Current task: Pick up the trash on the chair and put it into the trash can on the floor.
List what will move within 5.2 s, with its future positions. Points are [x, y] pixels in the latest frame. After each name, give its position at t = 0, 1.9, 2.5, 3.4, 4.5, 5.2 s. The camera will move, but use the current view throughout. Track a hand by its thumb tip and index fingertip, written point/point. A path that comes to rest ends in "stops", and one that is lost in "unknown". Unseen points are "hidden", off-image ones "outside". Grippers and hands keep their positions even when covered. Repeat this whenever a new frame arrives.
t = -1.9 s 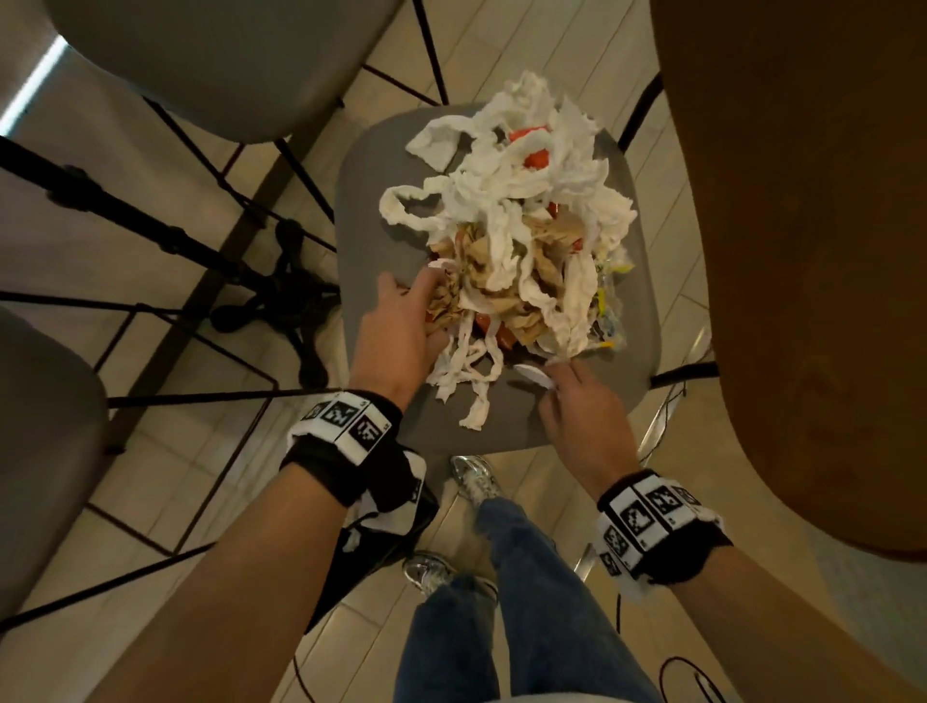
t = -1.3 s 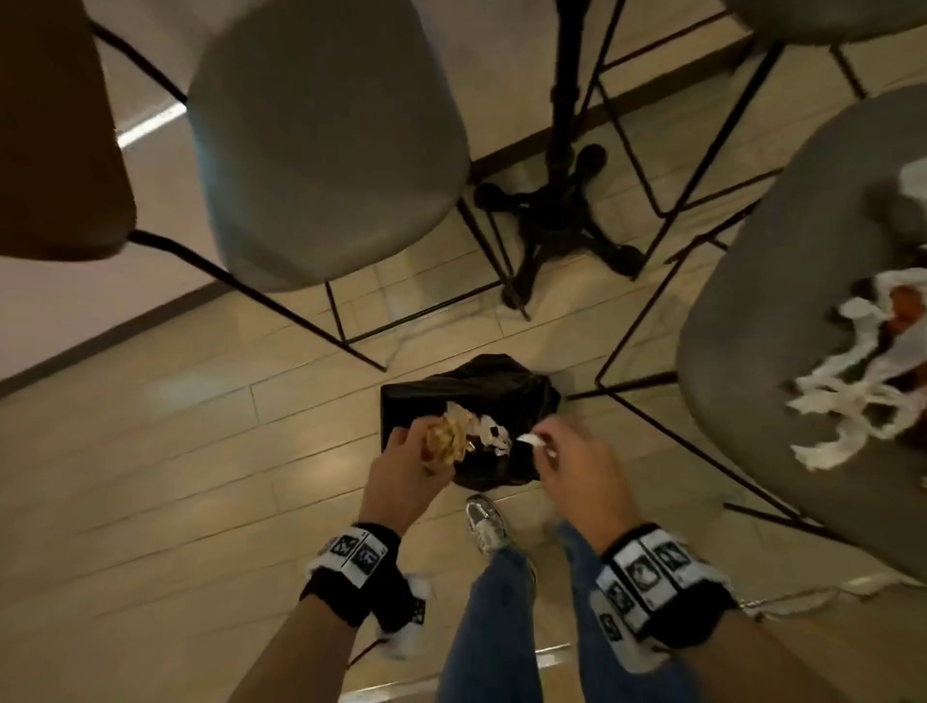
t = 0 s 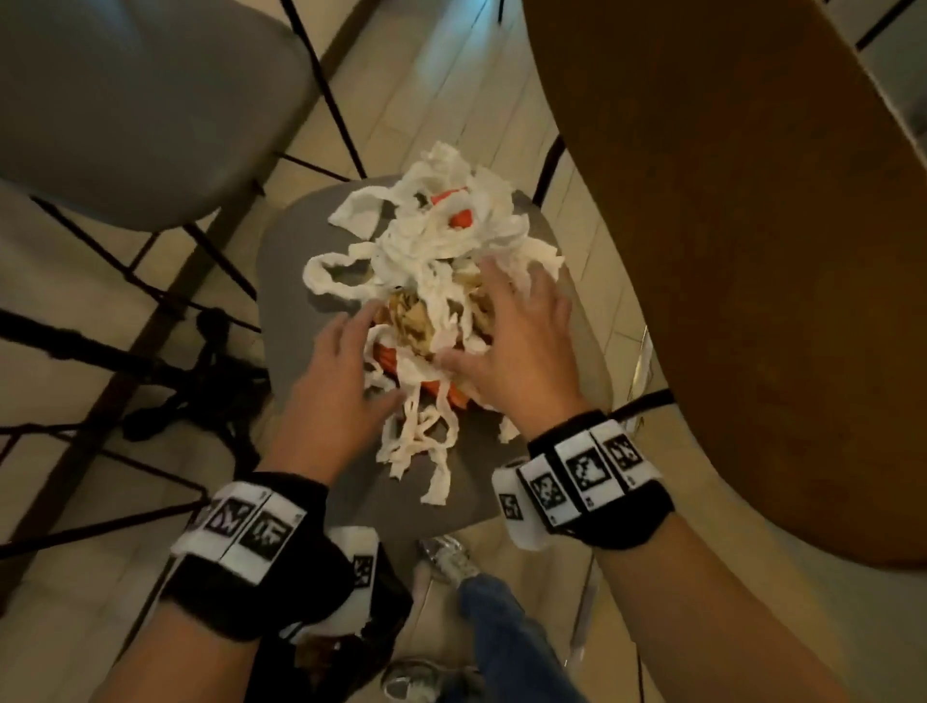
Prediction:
bunch of brown paper and white tissue: [446, 304] outside [292, 685] [278, 672] stops
left hand: [410, 394]/[380, 300] outside outside outside [388, 502]/[358, 433] [426, 435]/[439, 414]
right hand: [446, 353]/[483, 269] outside [319, 666]/[301, 651] [377, 639]/[378, 642] [479, 534]/[472, 517] [486, 470]/[469, 456]

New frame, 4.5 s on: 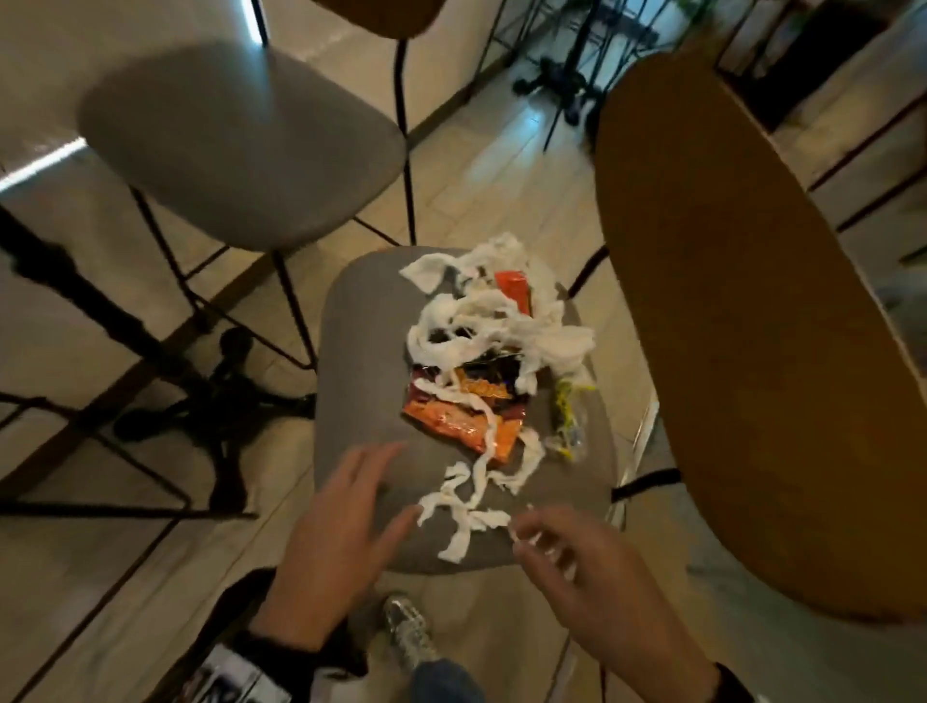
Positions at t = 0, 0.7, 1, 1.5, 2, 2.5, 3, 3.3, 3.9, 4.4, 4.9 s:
Doritos chip bag: [466, 404] [480, 412] [463, 437] [448, 493] [307, 702] outside outside outside outside stops
clear and yellow wrapper with tissue: [566, 416] [566, 416] [565, 405] [554, 415] [466, 528] outside [256, 697] [242, 702] [239, 695] stops
left hand: [423, 515]/[412, 445] [450, 471]/[466, 453] [439, 522]/[457, 494] [425, 591]/[444, 561] outside outside outside outside outside/[184, 691] outside [479, 494]/[458, 408]
right hand: [509, 553]/[504, 536] [503, 511]/[489, 495] [561, 462]/[560, 419] [543, 443]/[544, 446] [471, 594]/[460, 603] outside [283, 690]/[280, 690] [277, 699]/[269, 692] [330, 697]/[323, 697] [323, 701]/[317, 693] [537, 434]/[532, 417]

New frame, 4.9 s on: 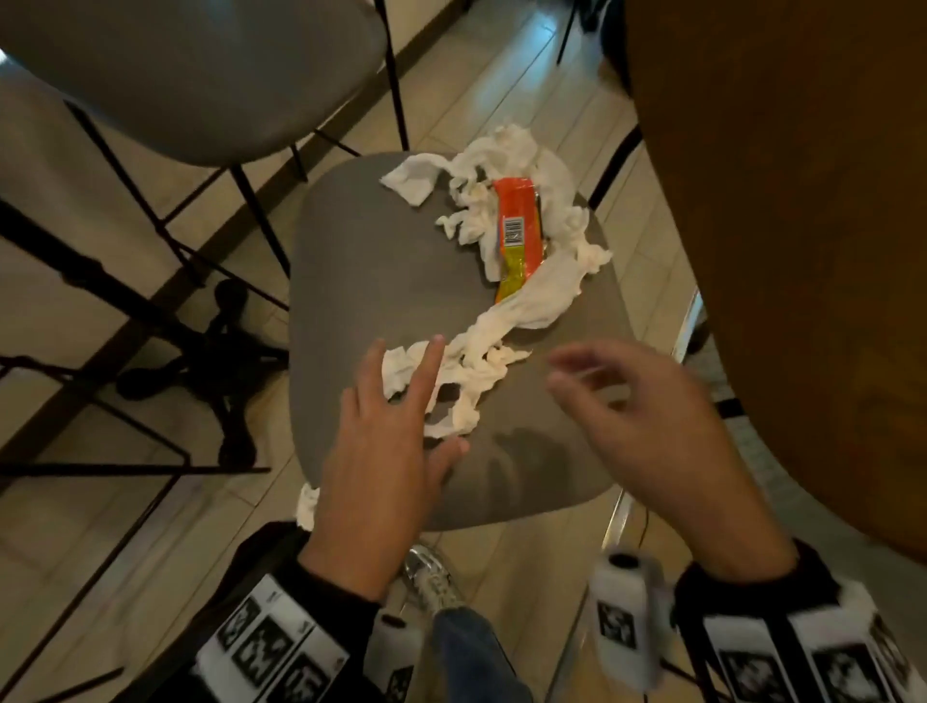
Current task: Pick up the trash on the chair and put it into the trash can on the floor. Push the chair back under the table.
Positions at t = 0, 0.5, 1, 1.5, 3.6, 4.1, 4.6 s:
white tissue bunch with orange wrapper: [511, 249] [489, 263] [511, 354] [298, 629] [271, 676] stops
left hand: [478, 439]/[446, 332] [432, 439]/[449, 414] [352, 500]/[379, 483] outside unknown
right hand: [549, 358]/[542, 337] [497, 242]/[533, 207] [530, 346]/[528, 322] outside/[237, 653] unknown

